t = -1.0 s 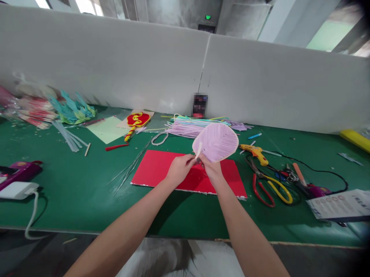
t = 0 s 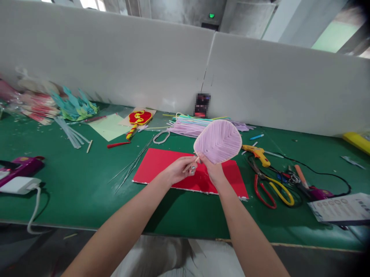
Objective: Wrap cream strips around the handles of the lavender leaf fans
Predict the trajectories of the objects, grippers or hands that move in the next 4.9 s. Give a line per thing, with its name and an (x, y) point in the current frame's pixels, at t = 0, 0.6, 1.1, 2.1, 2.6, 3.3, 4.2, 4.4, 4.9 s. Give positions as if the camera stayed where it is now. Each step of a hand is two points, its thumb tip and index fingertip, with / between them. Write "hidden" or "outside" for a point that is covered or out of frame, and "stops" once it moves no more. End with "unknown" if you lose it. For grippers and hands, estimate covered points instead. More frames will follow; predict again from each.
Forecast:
lavender leaf fan: (217, 142) (210, 140) (215, 138) (208, 133) (214, 145) (215, 142) (210, 139) (208, 141) (206, 139)
cream pipe cleaner strip: (195, 160) (197, 137) (192, 141) (189, 138) (199, 144) (193, 143) (194, 141) (195, 140) (184, 140)
left hand: (197, 158)/(197, 163) (190, 152)/(191, 157) (200, 154)/(198, 162) (194, 151)/(194, 159) (192, 155)/(193, 159) (194, 154)/(197, 160) (193, 152)/(193, 160) (191, 154)/(190, 158) (189, 152)/(191, 158)
right hand: (200, 155)/(200, 156) (205, 151)/(202, 147) (210, 149)/(207, 147) (208, 150)/(206, 146) (209, 150)/(207, 142) (206, 151)/(205, 143) (205, 150)/(202, 150) (206, 151)/(200, 150) (202, 154)/(202, 148)

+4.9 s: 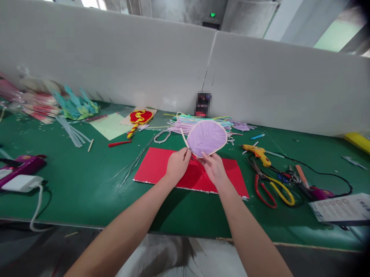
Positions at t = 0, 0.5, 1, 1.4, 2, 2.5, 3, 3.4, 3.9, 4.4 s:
lavender leaf fan: (207, 138) (209, 137) (209, 136) (213, 138) (212, 147) (211, 148) (213, 140) (214, 142) (215, 144) (212, 146)
cream pipe cleaner strip: (184, 139) (185, 144) (191, 156) (194, 157) (191, 140) (187, 148) (191, 162) (188, 145) (188, 143) (190, 146)
left hand: (190, 151)/(192, 158) (193, 150)/(193, 154) (192, 153)/(192, 154) (197, 155)/(196, 162) (192, 153)/(191, 155) (193, 152)/(193, 159) (196, 156)/(195, 161) (196, 152)/(195, 153) (195, 153)/(194, 154) (195, 156)/(194, 156)
right hand: (203, 153)/(203, 148) (204, 152)/(204, 148) (205, 154)/(206, 150) (205, 154)/(208, 151) (208, 150)/(204, 145) (209, 149)/(205, 146) (205, 151)/(206, 151) (207, 150)/(209, 142) (206, 151)/(209, 145) (205, 152)/(207, 148)

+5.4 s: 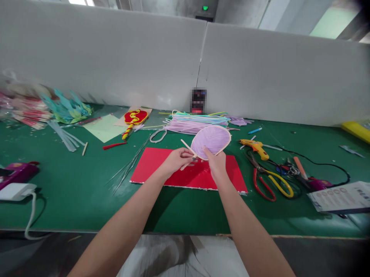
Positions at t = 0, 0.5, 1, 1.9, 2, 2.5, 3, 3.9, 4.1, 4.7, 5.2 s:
lavender leaf fan: (210, 142) (205, 135) (211, 135) (210, 136) (210, 136) (211, 138) (211, 127) (233, 143) (230, 141) (222, 138) (225, 141)
cream pipe cleaner strip: (188, 147) (183, 142) (189, 148) (202, 157) (203, 156) (203, 153) (208, 155) (214, 175) (215, 175) (209, 174) (213, 175)
left hand: (194, 159)/(193, 156) (192, 155)/(193, 154) (195, 158)/(198, 158) (197, 156)/(197, 153) (197, 157)/(197, 154) (198, 157)/(198, 156) (194, 154)/(197, 150) (201, 160)/(201, 157) (202, 160)/(201, 156) (202, 159)/(201, 153) (204, 161)/(203, 156)
right hand: (204, 148)/(205, 146) (230, 141)/(225, 147) (196, 151)/(194, 151) (204, 161)/(201, 161) (204, 161)/(201, 161) (205, 161)/(202, 160) (214, 157)/(210, 154) (206, 163)/(207, 163) stops

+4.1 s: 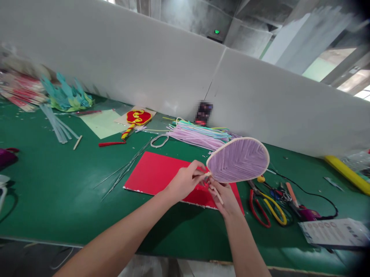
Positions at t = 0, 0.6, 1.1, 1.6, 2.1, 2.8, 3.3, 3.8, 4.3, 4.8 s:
lavender leaf fan: (237, 160) (230, 156) (233, 160) (229, 160) (226, 160) (228, 161) (225, 158) (227, 163) stops
cream pipe cleaner strip: (217, 193) (212, 191) (217, 193) (217, 192) (213, 192) (213, 194) (206, 179) (209, 185) (208, 182) (197, 159)
left hand: (207, 175)/(205, 171) (207, 174)/(205, 167) (210, 177)/(207, 171) (208, 175)/(205, 173) (205, 173)/(205, 174) (201, 174)/(206, 173) (199, 171)/(202, 170) (203, 176)/(206, 175) (201, 176)/(201, 174) (202, 172)/(202, 176)
right hand: (209, 179)/(211, 178) (209, 175)/(208, 176) (210, 177)/(209, 177) (207, 177)/(208, 175) (208, 175)/(206, 174) (207, 176)/(207, 183) (213, 172)/(207, 171) (213, 169)/(213, 164) (209, 170)/(210, 163) (211, 171)/(210, 165)

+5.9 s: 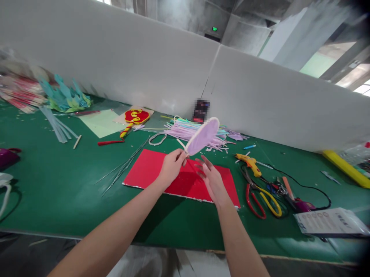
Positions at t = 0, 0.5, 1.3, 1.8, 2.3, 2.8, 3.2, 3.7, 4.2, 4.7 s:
lavender leaf fan: (202, 137) (217, 158) (217, 157) (219, 157) (208, 146) (215, 157) (215, 156) (217, 154) (214, 155) (217, 153)
cream pipe cleaner strip: (182, 145) (191, 152) (190, 157) (193, 174) (186, 148) (194, 155) (187, 154) (187, 156) (189, 179) (193, 155)
left hand: (187, 153)/(187, 161) (196, 163)/(196, 170) (199, 164)/(197, 170) (199, 168)/(194, 176) (189, 160)/(188, 164) (194, 167)/(193, 170) (194, 163)/(194, 168) (195, 161)/(195, 164) (198, 170)/(196, 176) (196, 165)/(195, 169)
right hand: (205, 165)/(203, 156) (210, 163)/(212, 153) (212, 163)/(217, 152) (211, 165)/(213, 157) (207, 165)/(204, 158) (210, 163)/(206, 156) (209, 163)/(207, 155) (212, 163)/(211, 156) (210, 165)/(209, 159) (209, 165)/(208, 161)

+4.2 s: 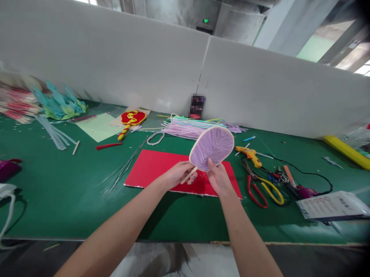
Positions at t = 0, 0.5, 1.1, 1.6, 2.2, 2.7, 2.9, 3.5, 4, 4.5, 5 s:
cream pipe cleaner strip: (188, 175) (191, 151) (186, 146) (184, 147) (187, 150) (184, 173) (188, 168) (194, 148) (187, 150) (189, 154) (185, 171)
left hand: (197, 166)/(196, 172) (195, 161)/(194, 165) (186, 155)/(187, 156) (188, 155)/(190, 159) (189, 158)/(188, 163) (195, 164)/(192, 171) (195, 163)/(189, 169) (192, 160)/(191, 164) (192, 159)/(194, 165) (193, 157)/(195, 164) (194, 162)/(195, 168)
right hand: (209, 160)/(207, 154) (207, 160)/(207, 156) (218, 158)/(209, 152) (212, 157)/(214, 148) (211, 158)/(212, 150) (213, 158)/(213, 152) (214, 157)/(213, 150) (210, 162)/(205, 156) (212, 157)/(211, 148) stops

